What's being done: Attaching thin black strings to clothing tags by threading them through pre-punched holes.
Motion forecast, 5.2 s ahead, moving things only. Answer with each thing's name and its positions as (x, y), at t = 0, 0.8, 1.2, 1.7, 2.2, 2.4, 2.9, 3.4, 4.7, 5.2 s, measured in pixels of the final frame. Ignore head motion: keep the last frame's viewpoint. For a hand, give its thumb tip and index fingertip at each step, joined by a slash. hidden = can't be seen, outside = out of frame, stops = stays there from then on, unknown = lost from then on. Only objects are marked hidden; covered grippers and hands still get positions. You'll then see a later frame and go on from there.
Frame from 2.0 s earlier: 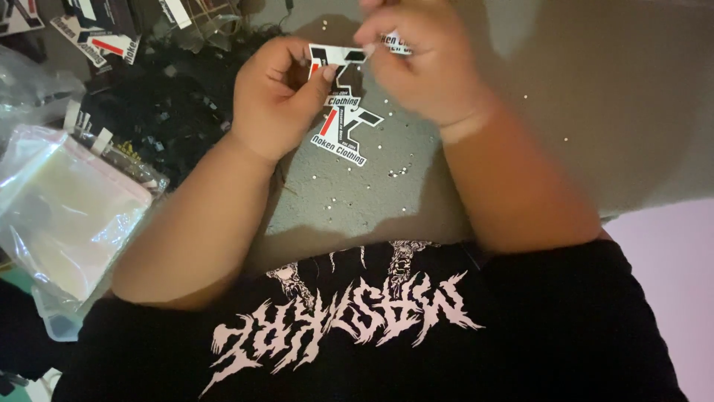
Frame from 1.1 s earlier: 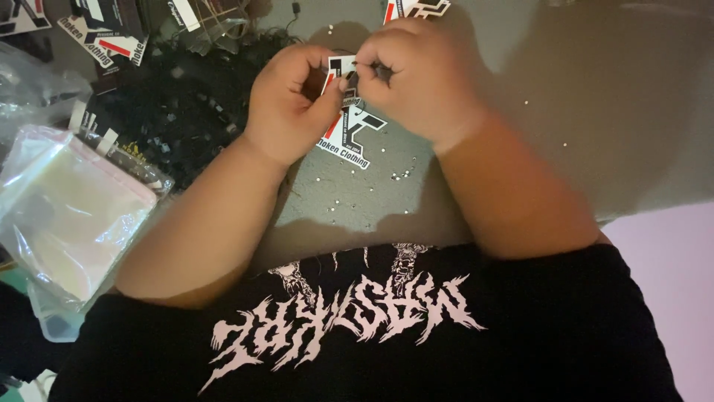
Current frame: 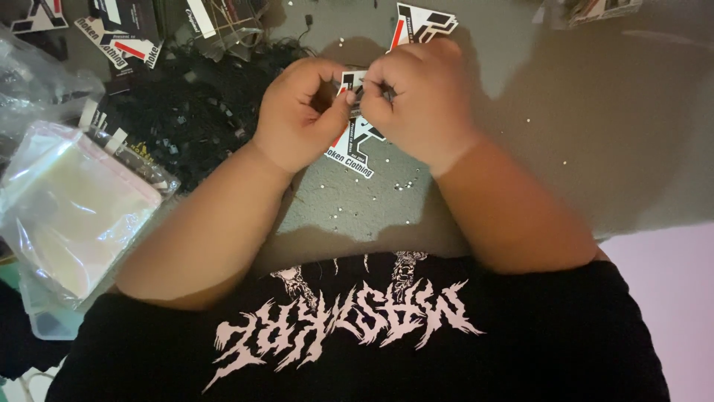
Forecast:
white die-cut clothing tag: (353, 94) (356, 97) (354, 99) (348, 87) (355, 104) (355, 113) (352, 113) (354, 114) (353, 116) (355, 110)
thin black string: (364, 85) (359, 49) (362, 48) (371, 73) (365, 72) hidden hidden hidden hidden (361, 80)
left hand: (349, 95)/(349, 81) (351, 105)/(356, 86) (345, 112)/(359, 88) (332, 86)/(341, 70) (339, 92)/(345, 86) (348, 100)/(350, 94) (346, 100)/(349, 94) (347, 103)/(349, 97) (349, 106)/(337, 105) (351, 100)/(353, 97)
right hand: (376, 91)/(375, 97) (385, 87)/(383, 96) (381, 93)/(379, 102) (380, 76)/(382, 83) (376, 76)/(368, 81) (360, 92)/(358, 99) (369, 94)/(369, 99) (367, 97)/(369, 106) (353, 93)/(353, 100) (365, 77)/(365, 83)

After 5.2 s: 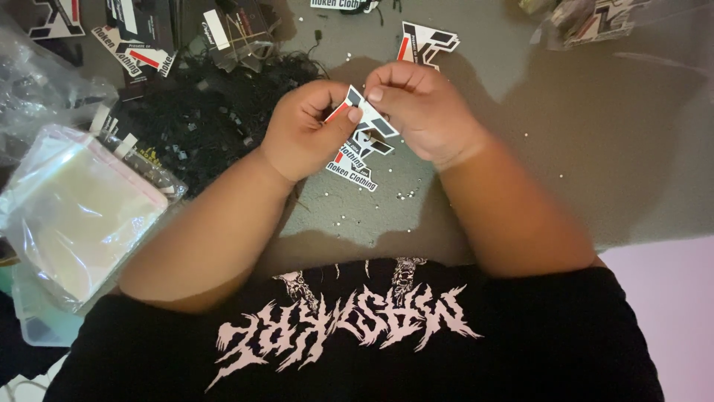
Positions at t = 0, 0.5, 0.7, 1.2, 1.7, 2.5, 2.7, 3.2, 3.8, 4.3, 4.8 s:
white die-cut clothing tag: (359, 122) (356, 122) (358, 125) (359, 128) (366, 113) (353, 113) (354, 114) (353, 115) (360, 110) (355, 101) (351, 106)
left hand: (356, 112)/(358, 109) (355, 110)/(352, 111) (357, 113)/(353, 110) (359, 118)/(353, 117) (356, 108)/(357, 96) (350, 116)/(357, 91) (353, 120)/(360, 91) (351, 112)/(360, 92) (358, 114)/(356, 87) (356, 102)/(353, 90) (351, 104)/(336, 63)
right hand: (370, 91)/(369, 97) (367, 105)/(370, 111) (369, 110)/(372, 116) (366, 118)/(369, 123) (382, 107)/(377, 113) (379, 98)/(379, 109) (379, 99)/(379, 105) (383, 99)/(381, 109) (371, 94)/(365, 100) (373, 91)/(359, 87) (373, 98)/(363, 96)

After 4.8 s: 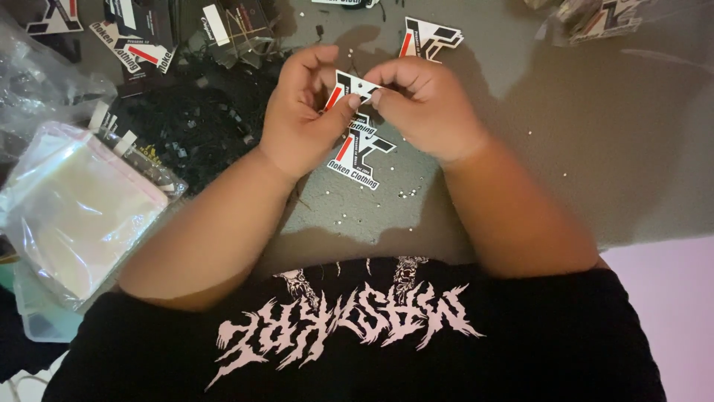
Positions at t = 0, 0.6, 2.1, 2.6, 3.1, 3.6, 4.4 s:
white die-cut clothing tag: (353, 102) (353, 107) (360, 159) stops
white die-cut clothing tag: (426, 41) (426, 41) (426, 41) (415, 53) (414, 53) (357, 84) (319, 65)
thin black string: (377, 86) (402, 88) (382, 99) (397, 115) stops
thin black string: hidden hidden (336, 101) (319, 78) (321, 78) hidden hidden
left hand: (352, 100)/(337, 58) (354, 101)/(351, 78) (324, 82)/(334, 81) (291, 68)/(300, 64) (295, 64)/(305, 61) (348, 97)/(340, 73) (317, 64)/(318, 79)
right hand: (375, 94)/(364, 91) (445, 31)/(435, 36) (376, 118)/(394, 123) (409, 88)/(424, 21) (412, 90)/(430, 18) (357, 111)/(368, 55) (345, 119)/(366, 88)

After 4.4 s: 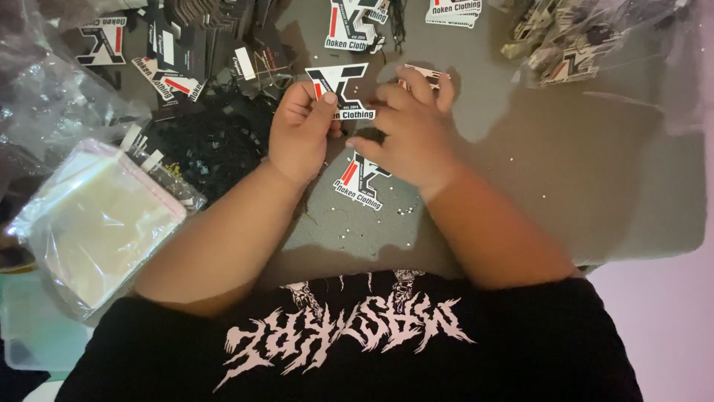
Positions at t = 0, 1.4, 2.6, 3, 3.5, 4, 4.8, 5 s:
white die-cut clothing tag: (339, 93) (352, 102) (356, 117) (340, 103) (379, 139) (380, 139) (357, 105) (359, 109)
thin black string: hidden hidden hidden hidden (383, 120) (379, 120) (389, 96) (382, 100)
left hand: (329, 95)/(329, 107) (343, 107)/(342, 113) (343, 115)/(343, 127) (329, 105)/(330, 115) (373, 142)/(370, 142) (372, 138)/(369, 140) (346, 108)/(343, 107) (351, 116)/(349, 98)
right hand: (350, 142)/(369, 117) (372, 107)/(378, 112) (407, 116)/(390, 110) (418, 95)/(402, 85) (398, 132)/(402, 126) (386, 119)/(389, 126) (394, 99)/(395, 101) (388, 103)/(387, 103)

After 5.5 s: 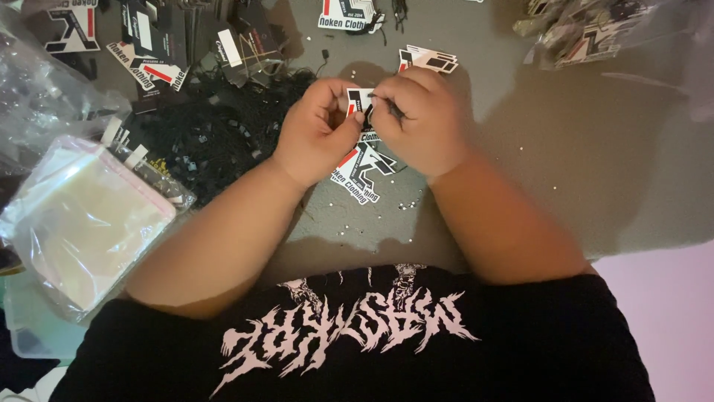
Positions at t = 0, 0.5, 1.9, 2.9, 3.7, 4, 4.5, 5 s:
white die-cut clothing tag: (361, 114) (360, 114) (365, 126) (373, 131) (364, 117) (351, 101) (358, 116) (362, 119)
thin black string: (371, 106) (370, 105) (390, 90) (378, 106) (392, 93) (392, 90) (373, 96) (374, 94)
left hand: (358, 116)/(359, 98) (355, 115)/(356, 104) (355, 114)/(355, 115) (365, 120)/(363, 120) (354, 104)/(347, 110) (339, 91)/(335, 97) (356, 106)/(352, 104) (357, 109)/(354, 111)
right hand: (382, 98)/(381, 100) (382, 101)/(379, 100) (394, 89)/(395, 89) (375, 116)/(375, 115) (403, 88)/(398, 77) (402, 82)/(402, 78) (379, 96)/(375, 88) (386, 89)/(385, 94)

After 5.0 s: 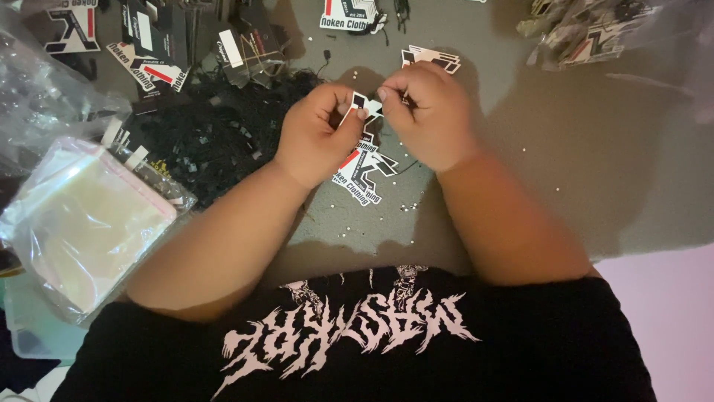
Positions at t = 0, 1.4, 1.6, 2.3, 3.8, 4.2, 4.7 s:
white die-cut clothing tag: (364, 121) (365, 113) (365, 115) (355, 107) (279, 78) (332, 106) (360, 143)
thin black string: (376, 96) (373, 107) (373, 108) (387, 88) (367, 94) (391, 104) (376, 101)
left hand: (359, 111)/(356, 112) (364, 119)/(371, 107) (363, 119)/(373, 108) (345, 102)/(352, 95) (264, 62)/(272, 72) (322, 95)/(324, 106) (355, 130)/(346, 140)
right hand: (388, 91)/(386, 95) (383, 104)/(380, 109) (385, 102)/(385, 114) (389, 92)/(388, 89) (385, 102)/(395, 106) (450, 86)/(453, 101) (389, 105)/(387, 96)

